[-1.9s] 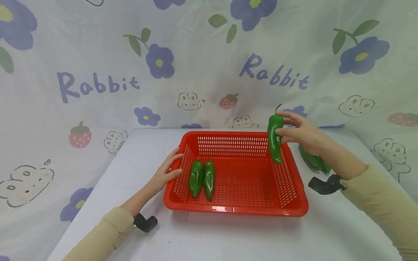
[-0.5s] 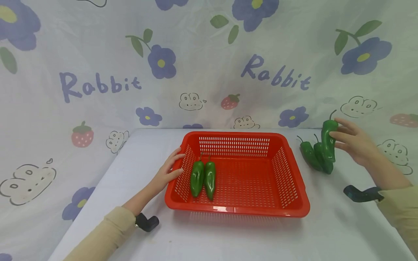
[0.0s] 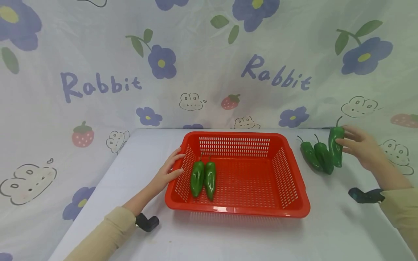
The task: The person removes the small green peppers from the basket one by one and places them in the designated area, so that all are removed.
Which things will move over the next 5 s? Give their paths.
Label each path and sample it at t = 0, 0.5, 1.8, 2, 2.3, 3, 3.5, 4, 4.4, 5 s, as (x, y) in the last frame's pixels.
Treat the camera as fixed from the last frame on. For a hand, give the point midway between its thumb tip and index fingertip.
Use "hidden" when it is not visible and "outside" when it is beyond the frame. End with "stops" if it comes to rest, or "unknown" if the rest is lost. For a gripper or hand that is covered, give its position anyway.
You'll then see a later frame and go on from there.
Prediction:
green pepper: (336, 146) (337, 151) (336, 159) stops
right hand: (334, 131) (334, 138) (332, 148) (333, 148) (335, 146) (327, 130) (310, 123) (283, 124) (262, 128) (237, 131)

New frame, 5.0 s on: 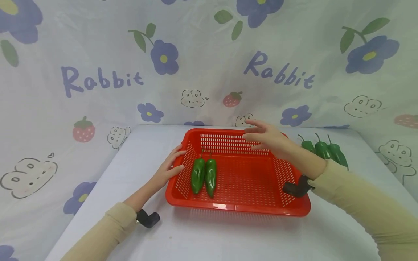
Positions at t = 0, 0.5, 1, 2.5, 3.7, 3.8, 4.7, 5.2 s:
green pepper: (211, 176) (211, 176) (211, 176) (213, 177) (220, 173) (221, 170) (233, 154) (245, 146)
right hand: (238, 129) (221, 140) (209, 156) (201, 167) (208, 162) (209, 159) (224, 140) (237, 132)

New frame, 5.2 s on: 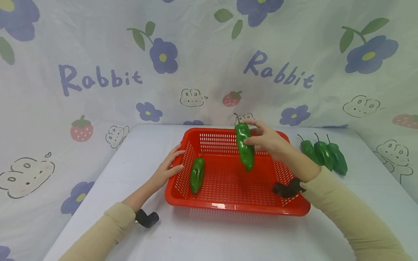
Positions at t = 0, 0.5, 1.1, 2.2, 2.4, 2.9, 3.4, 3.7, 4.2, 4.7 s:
green pepper: (245, 146) (260, 141) (285, 133) (342, 131) (348, 132) (356, 135) (359, 139) (359, 143) (356, 150) (352, 155)
right hand: (237, 131) (254, 125) (281, 115) (338, 113) (344, 115) (356, 120) (360, 128) (361, 132) (357, 141) (354, 147)

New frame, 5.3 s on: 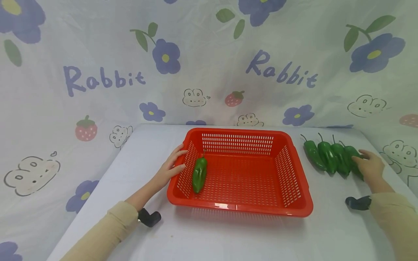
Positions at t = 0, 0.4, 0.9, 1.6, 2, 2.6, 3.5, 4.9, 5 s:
right hand: (357, 154) (356, 153) (360, 147) (359, 132) (346, 123) (322, 117) (279, 126) (223, 143) (219, 147)

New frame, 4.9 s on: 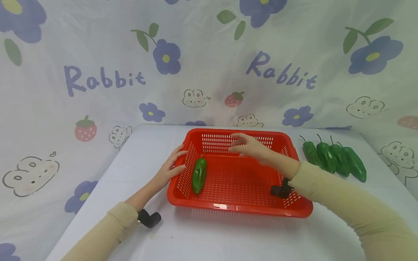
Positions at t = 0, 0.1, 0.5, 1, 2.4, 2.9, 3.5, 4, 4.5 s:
green pepper: (199, 175) (199, 175) (199, 175) (199, 175) (197, 179) (199, 176) (206, 170) (212, 165) (222, 160)
right hand: (223, 143) (219, 148) (211, 158) (201, 164) (189, 169) (189, 166) (195, 158) (202, 153) (212, 146)

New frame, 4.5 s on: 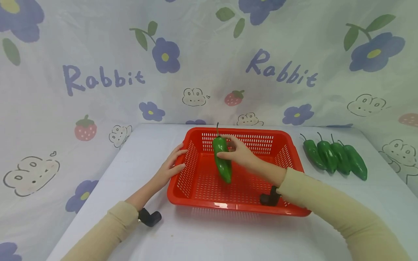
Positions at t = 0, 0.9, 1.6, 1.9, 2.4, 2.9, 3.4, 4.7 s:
green pepper: (222, 159) (245, 134) (284, 117) (299, 117) (324, 117) (350, 120) (367, 126) (378, 146)
right hand: (212, 145) (242, 119) (285, 102) (300, 101) (324, 101) (353, 103) (371, 106) (377, 135)

